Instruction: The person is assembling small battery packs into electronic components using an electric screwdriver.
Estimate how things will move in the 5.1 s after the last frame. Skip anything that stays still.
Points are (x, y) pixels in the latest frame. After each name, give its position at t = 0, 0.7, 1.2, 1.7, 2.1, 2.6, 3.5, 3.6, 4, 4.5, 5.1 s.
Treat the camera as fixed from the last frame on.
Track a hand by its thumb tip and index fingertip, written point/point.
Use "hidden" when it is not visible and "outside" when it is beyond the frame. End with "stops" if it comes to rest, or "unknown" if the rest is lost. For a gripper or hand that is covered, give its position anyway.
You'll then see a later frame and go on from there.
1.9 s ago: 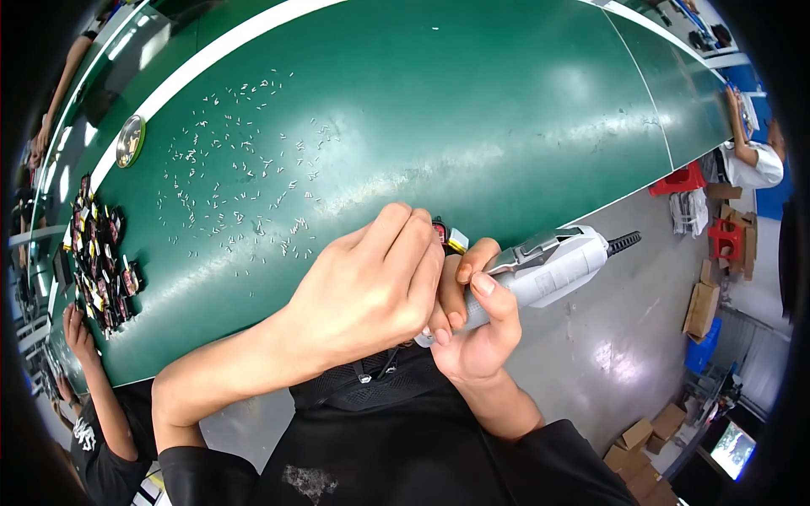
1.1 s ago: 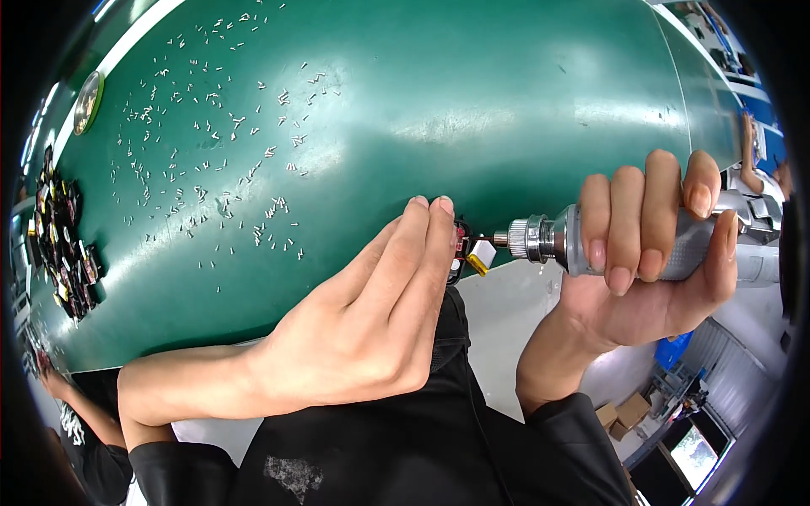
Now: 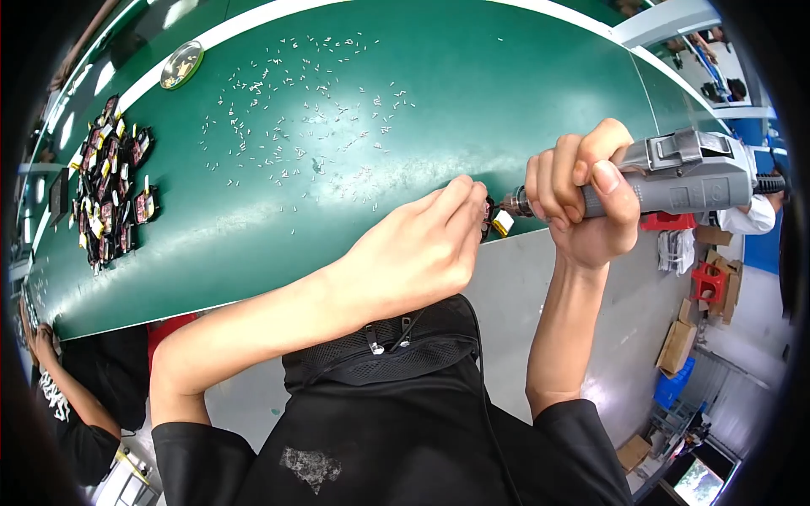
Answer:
grey electric screwdriver: (639, 185) (568, 198) (570, 206) (572, 205) (570, 206) (575, 225) (587, 284) (586, 285) (579, 285) (576, 284) (573, 269)
black electronic module with battery: (492, 218) (90, 165) hidden hidden hidden hidden hidden hidden hidden hidden hidden
tiny silver screw: hidden hidden hidden hidden (216, 123) (211, 125) (407, 298) (409, 297) (409, 298) (413, 297) (429, 292)
left hand: (451, 233)/(472, 202) (119, 190)/(112, 155) (207, 151)/(204, 140) (207, 133)/(208, 128) (205, 133)/(211, 117) (200, 131)/(208, 115) (397, 292)/(413, 282) (398, 289)/(414, 279) (385, 274)/(401, 305) (394, 277)/(415, 311) (413, 277)/(427, 287)
right hand: (607, 168)/(588, 176) (588, 172)/(576, 171) (592, 181)/(580, 180) stops

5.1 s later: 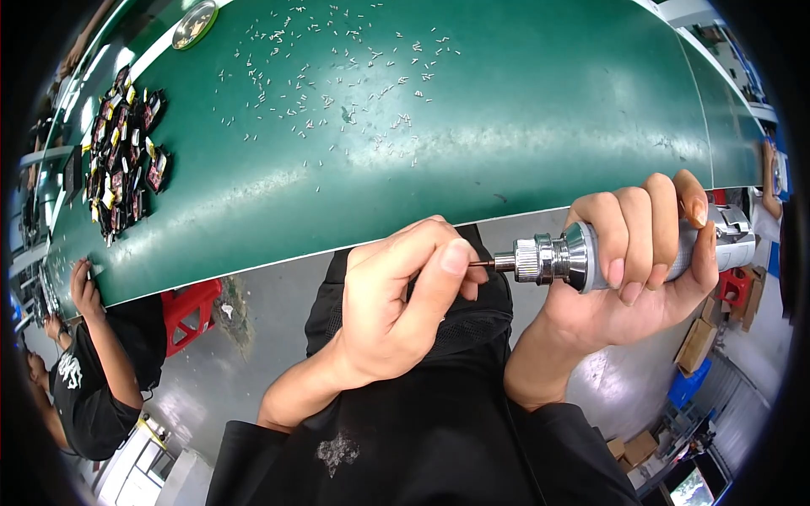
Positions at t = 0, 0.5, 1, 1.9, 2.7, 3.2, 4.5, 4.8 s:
grey electric screwdriver: (639, 252) (620, 175) (626, 177) (623, 225) (680, 164) (676, 153) (676, 159) (668, 155)
black electronic module with battery: hidden hidden outside (573, 156) (545, 175) stops
tiny silver screw: (468, 264) (470, 194) (480, 204) hidden (558, 156) stops
left hand: (450, 246)/(466, 259) outside outside (505, 193)/(530, 159) (494, 202)/(522, 169) (498, 202)/(520, 169) (495, 205)/(530, 167) (497, 205)/(530, 166)
right hand: (717, 233)/(699, 217) (651, 153)/(643, 149) (647, 160)/(634, 157) (607, 207)/(595, 199) (728, 148)/(701, 134) (727, 134)/(703, 122) (730, 144)/(705, 123) (722, 136)/(695, 119)

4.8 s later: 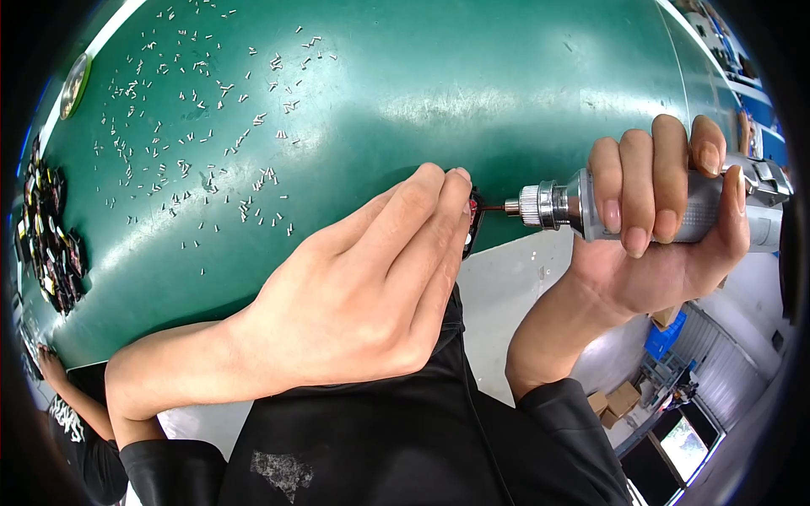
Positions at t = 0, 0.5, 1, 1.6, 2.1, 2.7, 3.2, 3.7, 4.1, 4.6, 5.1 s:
grey electric screwdriver: (658, 206) (682, 244) (711, 280) (594, 207) (592, 217) (596, 253) (585, 398) (567, 413) (574, 369) (569, 209) (582, 208)
black electronic module with battery: (472, 218) (480, 217) (376, 238) hidden hidden hidden hidden hidden hidden hidden hidden
tiny silver screw: hidden hidden hidden hidden hidden hidden (335, 371) (334, 373) (354, 340) (369, 257) (365, 287)
left hand: (411, 250)/(450, 204) (408, 256)/(447, 208) (320, 278)/(339, 229) (71, 215)/(54, 194) (105, 174)/(99, 164) (217, 266)/(216, 279) (284, 349)/(309, 343) (305, 366)/(341, 370) (329, 326)/(341, 329) unknown
right hand: (745, 194)/(715, 167) (742, 218)/(690, 221) (741, 290)/(725, 238) (626, 174)/(603, 177) (630, 185)/(606, 187) (657, 211)/(633, 214) (705, 399)/(695, 382) (680, 432)/(669, 415) (692, 373)/(675, 356) (619, 170)/(604, 171) (608, 176)/(589, 180)

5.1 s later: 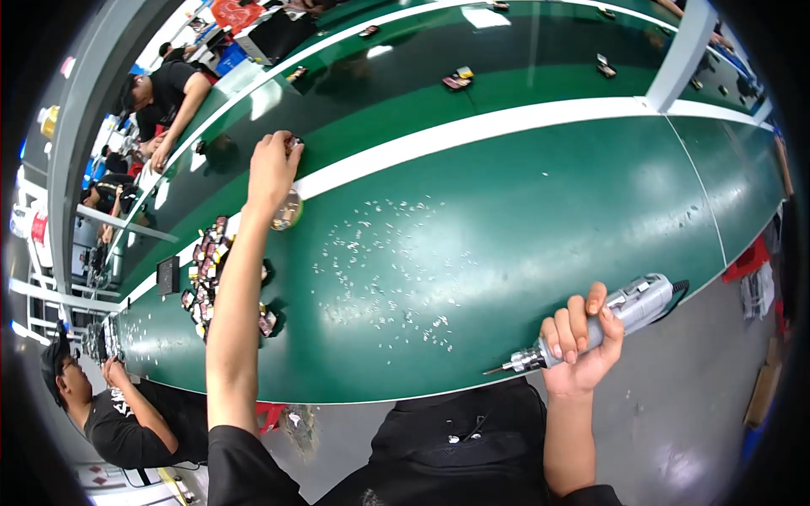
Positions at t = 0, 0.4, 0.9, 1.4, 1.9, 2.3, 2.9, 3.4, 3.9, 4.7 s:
grey electric screwdriver: (595, 326) (595, 360) (582, 373) (629, 366) (626, 326) (614, 329) (626, 365) (605, 330) (598, 334) (595, 358)
black electronic module with battery: (294, 143) (532, 329) (542, 339) (541, 347) (541, 350) (546, 351) (533, 365) hidden hidden hidden
tiny silver screw: (485, 373) (489, 408) (508, 386) (526, 362) (543, 337) hidden hidden hidden hidden hidden
left hand: (297, 145)/(288, 134) (506, 345)/(535, 315) (515, 348)/(534, 328) (508, 358)/(530, 336) (503, 365)/(525, 339) (504, 365)/(529, 341) (492, 383)/(512, 357) (227, 300)/(215, 279) (317, 268)/(315, 259) (438, 375)/(435, 369)
right hand: (609, 305)/(597, 310) (612, 345)/(600, 347) (579, 363)/(568, 365) (651, 360)/(634, 357) (672, 301)/(647, 302) (639, 314)/(620, 322) (642, 379)/(633, 356) (620, 305)/(610, 311) (615, 311)/(604, 316) (636, 332)/(621, 338)

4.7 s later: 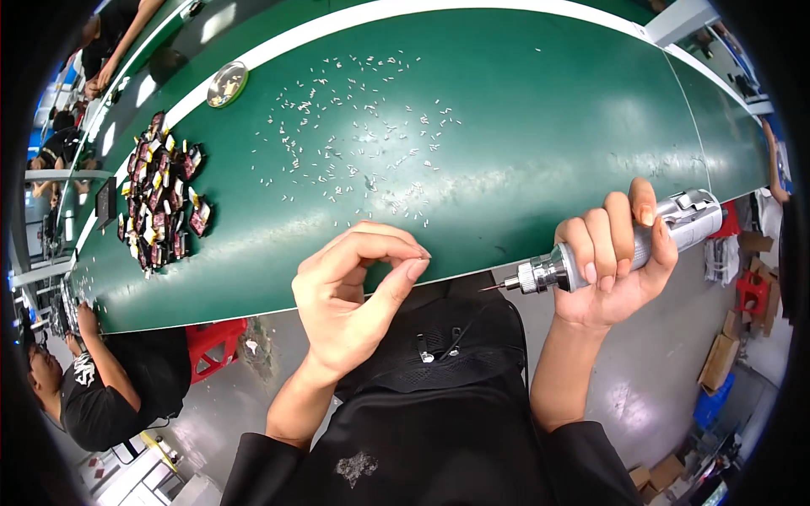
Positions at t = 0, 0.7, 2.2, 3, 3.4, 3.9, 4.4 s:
grey electric screwdriver: (620, 247) (624, 281) hidden (617, 284) (627, 251) (609, 215) (607, 214)
black electronic module with battery: outside outside outside outside outside (242, 25) (424, 59)
tiny silver screw: (427, 257) (471, 299) (479, 299) (491, 295) (489, 267) (479, 249) (483, 249)
left hand: (417, 264)/(413, 255) (454, 284)/(462, 282) (462, 286)/(473, 294) (479, 290)/(480, 296) (348, 208)/(343, 199) (251, 33)/(227, 34) (390, 78)/(423, 39)
right hand: (665, 220)/(653, 222) (691, 254)/(674, 244) unknown

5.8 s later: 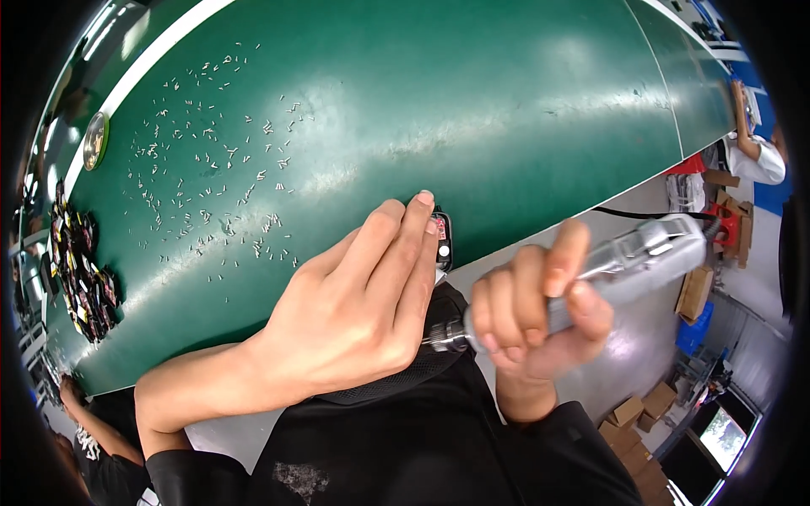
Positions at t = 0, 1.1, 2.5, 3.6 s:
grey electric screwdriver: (576, 288) (603, 220) (550, 214) (545, 370)
left hand: (386, 273)/(418, 224) (396, 272)/(425, 225) (134, 216)/(127, 203) (313, 359)/(334, 357)
right hand: (580, 287)/(559, 279) (674, 185)/(612, 204) (579, 177)/(561, 181) (673, 357)/(651, 340)

